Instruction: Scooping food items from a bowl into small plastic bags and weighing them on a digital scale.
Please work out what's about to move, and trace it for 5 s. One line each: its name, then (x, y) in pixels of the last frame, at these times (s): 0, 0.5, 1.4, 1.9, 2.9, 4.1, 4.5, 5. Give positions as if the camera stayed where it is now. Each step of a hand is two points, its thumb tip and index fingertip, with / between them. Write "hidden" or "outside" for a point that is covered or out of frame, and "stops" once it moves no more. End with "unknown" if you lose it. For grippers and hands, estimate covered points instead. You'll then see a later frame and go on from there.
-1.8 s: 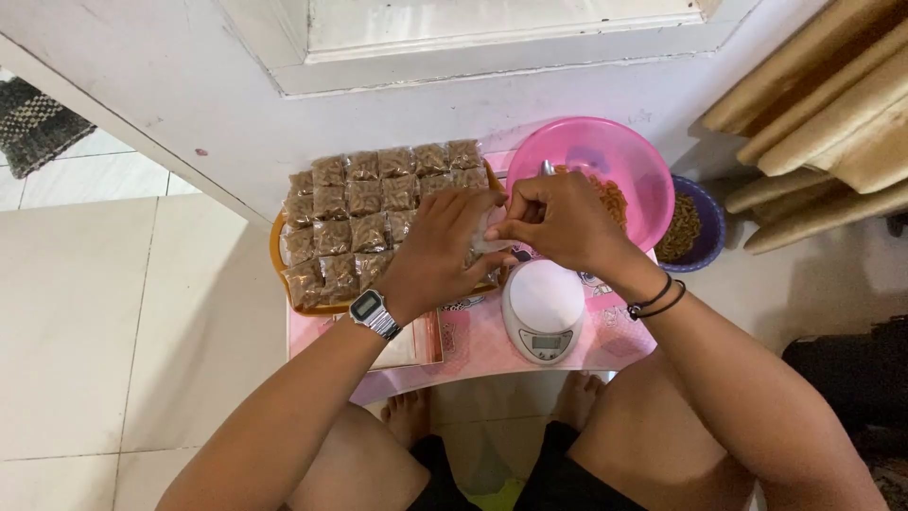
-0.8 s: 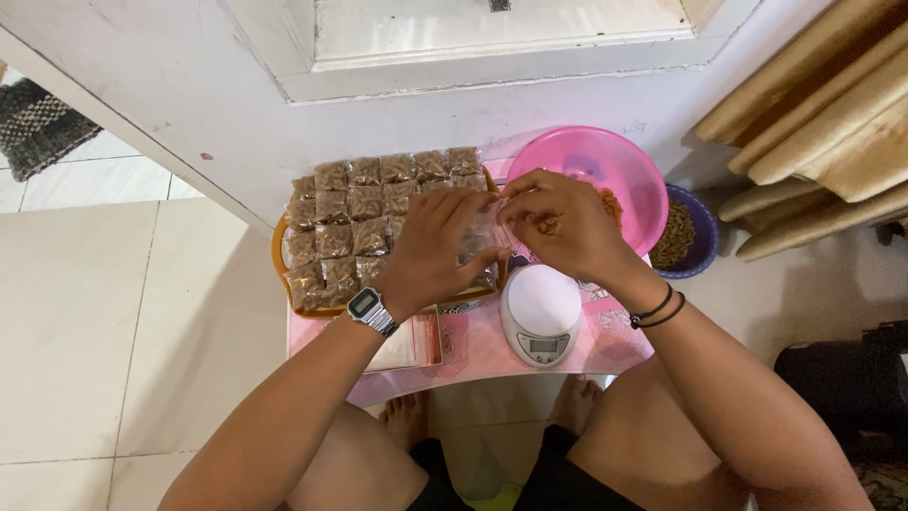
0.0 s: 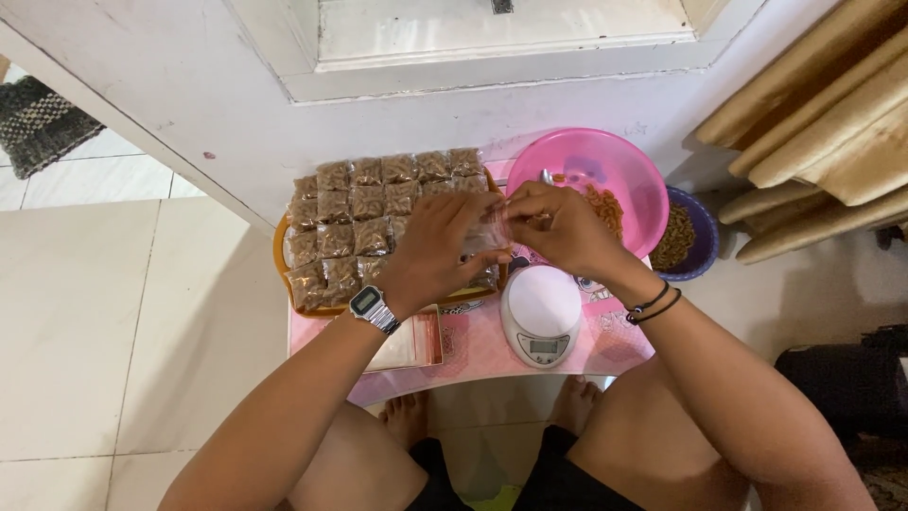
metal spoon: (545, 176) (545, 176) (545, 176) (561, 184) (585, 206) (597, 207) (605, 183) (591, 194)
left hand: (508, 257)/(501, 197) (509, 266)/(505, 210) (497, 256)/(501, 211) (500, 262)/(499, 217) (494, 263)/(499, 224) (500, 266)/(494, 237) (496, 263)/(490, 227) (493, 270)/(495, 229)
right hand: (511, 230)/(495, 221) (505, 248)/(496, 231) (568, 228)/(571, 222) (574, 218)/(585, 213) (588, 234)/(572, 221) (568, 227)/(545, 207) (621, 188)/(609, 188) (601, 207)/(585, 199)

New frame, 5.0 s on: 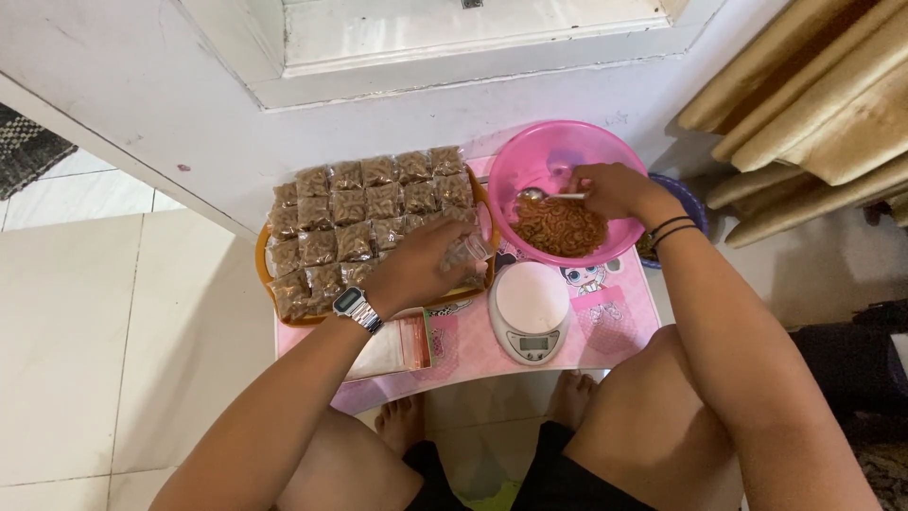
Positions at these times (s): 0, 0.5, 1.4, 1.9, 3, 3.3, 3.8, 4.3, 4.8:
small clear plastic zip bag: (465, 251) (466, 254) (469, 255) (478, 256) (494, 245) (493, 247) (489, 246) (485, 244) (476, 228)
metal spoon: (550, 196) (539, 209) (533, 220) (516, 222) (547, 221) (544, 212) (547, 201) (533, 215) (536, 208)
left hand: (477, 270)/(477, 228) (476, 271)/(477, 231) (477, 273)/(478, 235) (490, 271)/(487, 240) (512, 263)/(505, 221) (511, 267)/(507, 229) (505, 265)/(499, 225) (509, 259)/(500, 225) (495, 235)/(489, 221)
right hand: (587, 199)/(570, 191) (573, 205)/(558, 204) (572, 202)/(562, 202) (550, 214)/(528, 203) (581, 223)/(566, 215) (582, 208)/(567, 203) (586, 186)/(581, 187) (576, 203)/(562, 192) (552, 201)/(541, 185)

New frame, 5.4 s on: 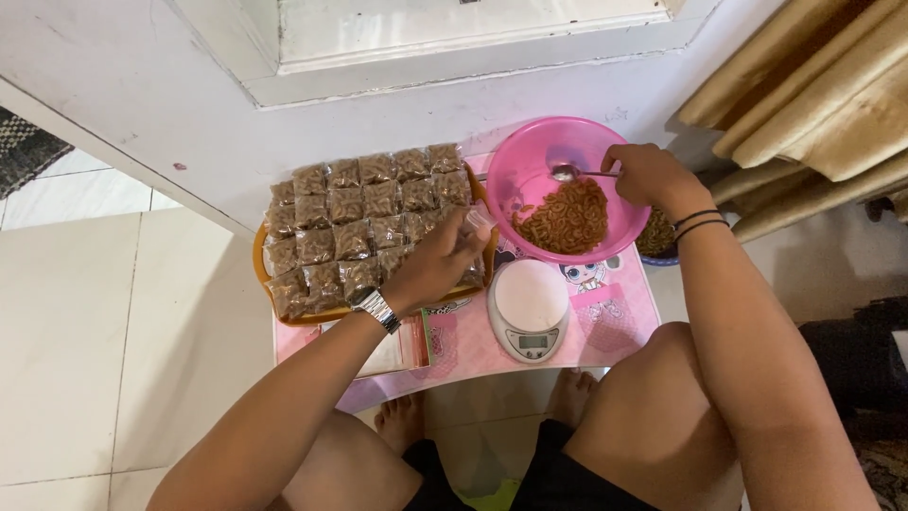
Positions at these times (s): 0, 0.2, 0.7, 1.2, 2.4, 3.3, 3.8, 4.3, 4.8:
small clear plastic zip bag: (474, 227) (476, 228) (478, 238) stops
metal spoon: (582, 173) (577, 182) (549, 216) (544, 212) (538, 225) (521, 215) (556, 175) (570, 194) (558, 179)
left hand: (489, 233)/(486, 228) (494, 243)/(483, 224) (494, 246)/(490, 234) (494, 243)/(489, 230) (492, 265)/(483, 238) (502, 247)/(483, 221) (496, 245)/(483, 226) (500, 253)/(496, 238) (501, 255)/(497, 236)
right hand: (625, 174)/(608, 173) (622, 184)/(604, 177) (589, 224)/(563, 209) (581, 218)/(565, 212) (575, 215)/(574, 211) (559, 205)/(547, 195) (597, 167)/(590, 169) (608, 193)/(593, 184) (601, 200)/(576, 177)

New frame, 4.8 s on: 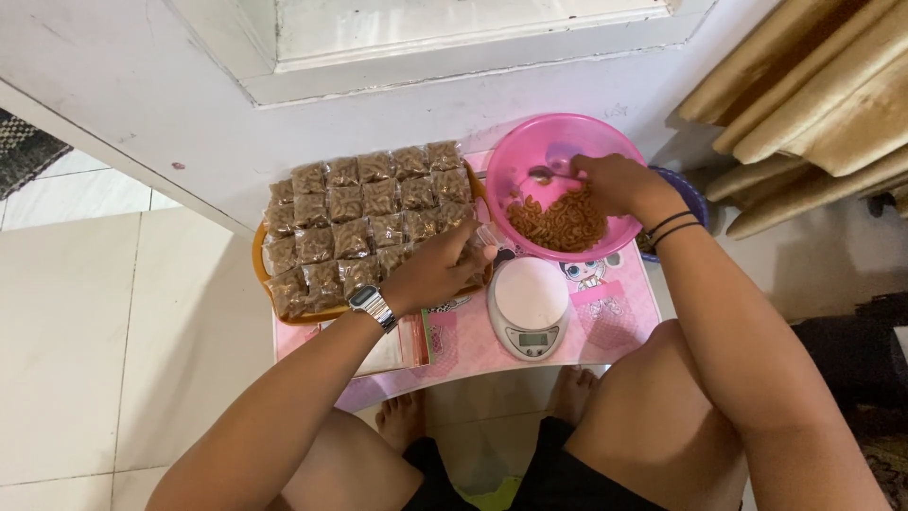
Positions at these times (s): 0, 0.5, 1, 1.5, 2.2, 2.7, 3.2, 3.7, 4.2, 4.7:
metal spoon: (556, 176) (544, 213) (548, 198) (530, 215) (568, 171) (557, 190) (545, 214) (544, 203) (533, 211) (509, 203)
left hand: (499, 253)/(494, 234) (491, 258)/(486, 233) (499, 255)/(479, 220) (496, 259)/(481, 227) (496, 248)/(482, 213) (499, 253)/(481, 224) (496, 257)/(483, 235) (497, 253)/(481, 228) stops
right hand: (599, 196)/(575, 173) (584, 215)/(558, 212) (588, 188)/(578, 186) (575, 201)/(561, 195) (608, 172)/(597, 172) (600, 187)/(574, 175) (583, 209)/(564, 212) (586, 191)/(574, 194) (575, 201)/(569, 195) (552, 193)/(537, 180)

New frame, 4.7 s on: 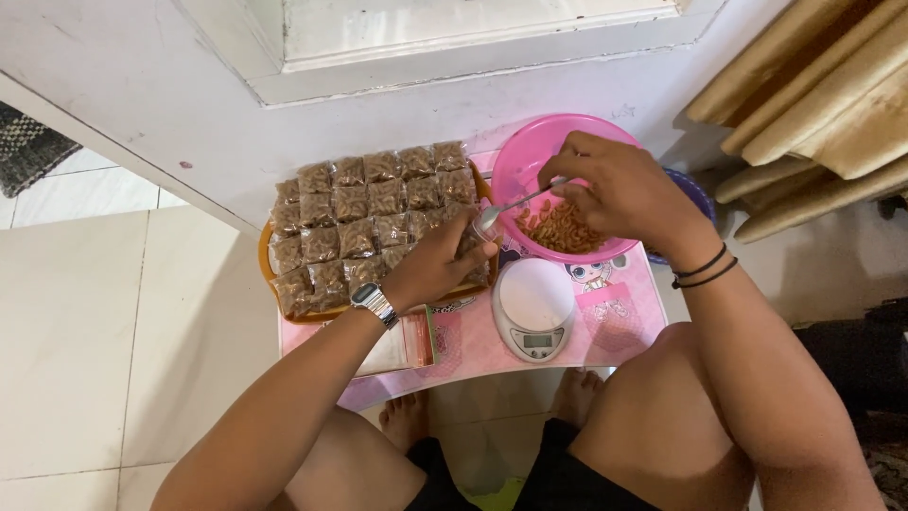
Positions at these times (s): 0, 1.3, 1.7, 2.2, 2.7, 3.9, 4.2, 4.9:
metal spoon: (515, 203) (563, 200) (550, 222) (554, 203) (532, 219) (539, 198) (549, 216) (558, 207)
left hand: (500, 247)/(486, 222) (502, 247)/(485, 217) (502, 252)/(489, 227) (503, 257)/(491, 228) (503, 251)/(486, 230) (501, 248)/(495, 227) (499, 247)/(494, 222) (508, 258)/(500, 234)
right hand: (558, 193)/(543, 180) (606, 202)/(588, 196) (587, 220)/(569, 219) (596, 191)/(574, 189) (573, 207)/(561, 202) (584, 194)/(565, 189) (590, 207)/(572, 202) (598, 193)/(580, 192)

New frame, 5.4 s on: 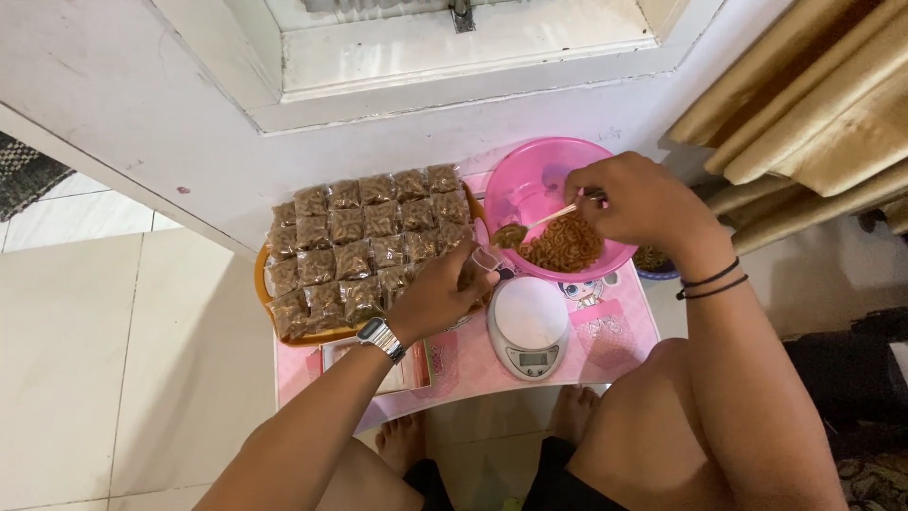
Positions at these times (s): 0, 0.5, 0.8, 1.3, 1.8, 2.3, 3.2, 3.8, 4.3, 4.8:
small clear plastic zip bag: (480, 263) (470, 246) (471, 250) (476, 250) (474, 247) (475, 249) (473, 251) (469, 248) (469, 254) (472, 256)
metal spoon: (535, 224) (535, 186) (588, 187) (559, 211) (581, 193) (545, 232) (535, 211) (523, 180) (539, 225) (543, 234)
left hand: (497, 282)/(492, 256) (491, 264)/(482, 255) (488, 264)/(483, 249) (492, 265)/(486, 243) (485, 265)/(481, 249) (490, 265)/(482, 244) (491, 268)/(476, 236) (488, 261)/(469, 234) (486, 263)/(469, 239) (488, 269)/(476, 243)
right hand: (584, 209)/(569, 203) (591, 172)/(574, 175) (621, 201)/(615, 197) (605, 221)/(578, 197) (609, 217)/(606, 195) (589, 242)/(556, 231) (581, 196)/(566, 191) (569, 177)/(563, 175) (581, 219)/(564, 221) (584, 233)/(563, 227)

